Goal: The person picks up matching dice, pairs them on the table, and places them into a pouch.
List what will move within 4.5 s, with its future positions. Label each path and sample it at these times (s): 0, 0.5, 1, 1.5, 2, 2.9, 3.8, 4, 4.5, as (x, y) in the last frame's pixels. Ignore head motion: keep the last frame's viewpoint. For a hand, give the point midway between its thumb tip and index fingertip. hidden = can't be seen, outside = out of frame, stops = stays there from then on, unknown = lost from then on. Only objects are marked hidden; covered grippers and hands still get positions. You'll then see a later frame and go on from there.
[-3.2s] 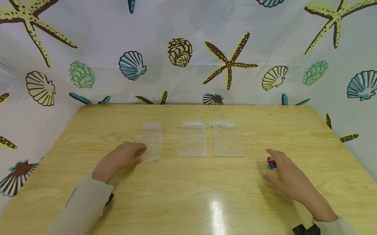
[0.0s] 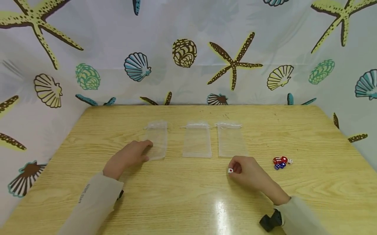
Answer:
white die: (230, 170) (212, 176) stops
right hand: (217, 167) (200, 173) (198, 173) (205, 170) (224, 165) (258, 161) (269, 160) stops

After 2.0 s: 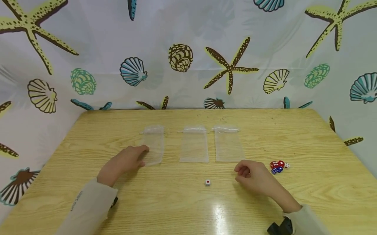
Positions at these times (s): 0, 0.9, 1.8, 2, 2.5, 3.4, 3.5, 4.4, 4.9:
white die: (287, 165) hidden (287, 166) (288, 166) (287, 165) (287, 166) (283, 167) (238, 172) (221, 176)
right hand: (221, 170) (255, 165) (266, 164) (268, 163) (266, 162) (266, 163) (263, 163) (222, 167) (209, 172)

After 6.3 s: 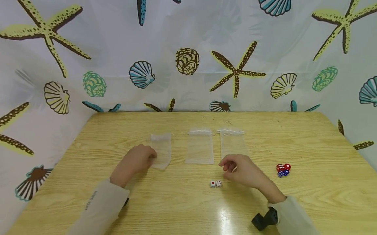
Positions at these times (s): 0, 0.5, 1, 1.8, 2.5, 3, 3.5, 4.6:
sheer white drawstring pouch: (161, 151) (158, 148) (177, 141) (208, 149) (213, 148) (217, 144) (221, 145) (205, 159)
left hand: (148, 156) (146, 152) (163, 147) (191, 154) (192, 155) (193, 153) (191, 148) (183, 140)
right hand: (209, 166) (208, 154) (206, 143) (208, 137) (210, 138) (214, 136) (218, 134) (204, 145)

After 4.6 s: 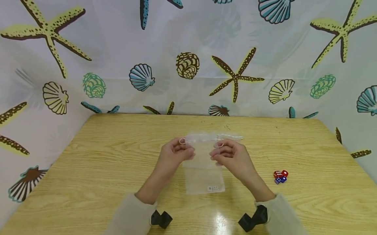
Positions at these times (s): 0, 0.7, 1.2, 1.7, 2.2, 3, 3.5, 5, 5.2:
sheer white drawstring pouch: (203, 163) (206, 146) (210, 154) (209, 152) (209, 153) (208, 154) (206, 156) (209, 158) (209, 159)
left hand: (181, 144) (186, 142) (193, 151) (191, 148) (199, 149) (190, 149) (190, 149) (191, 152) (191, 153)
right hand: (202, 149) (209, 139) (206, 145) (205, 147) (200, 148) (203, 147) (201, 147) (209, 172) (206, 176)

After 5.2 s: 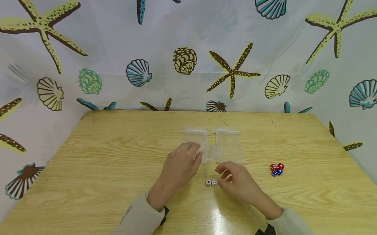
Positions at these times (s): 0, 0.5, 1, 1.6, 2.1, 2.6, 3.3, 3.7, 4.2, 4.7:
white die: (214, 182) (214, 182) (214, 183) (214, 184) (221, 175) (224, 159) (208, 155) (209, 156) (213, 154) (203, 152)
right hand: (205, 170) (201, 176) (202, 177) (203, 178) (207, 170) (210, 157) (195, 152) (196, 152) (200, 151) (200, 150)

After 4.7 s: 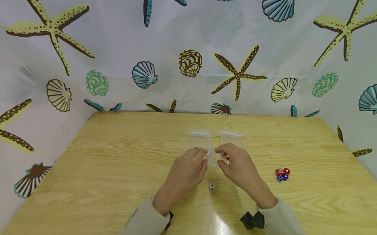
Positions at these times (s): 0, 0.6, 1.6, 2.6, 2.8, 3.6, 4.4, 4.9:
white die: (212, 187) (212, 187) (212, 187) (212, 191) (213, 191) (224, 173) (213, 158) (214, 157)
right hand: (204, 153) (207, 153) (204, 177) (200, 184) (201, 184) (210, 168) (201, 155) (201, 154)

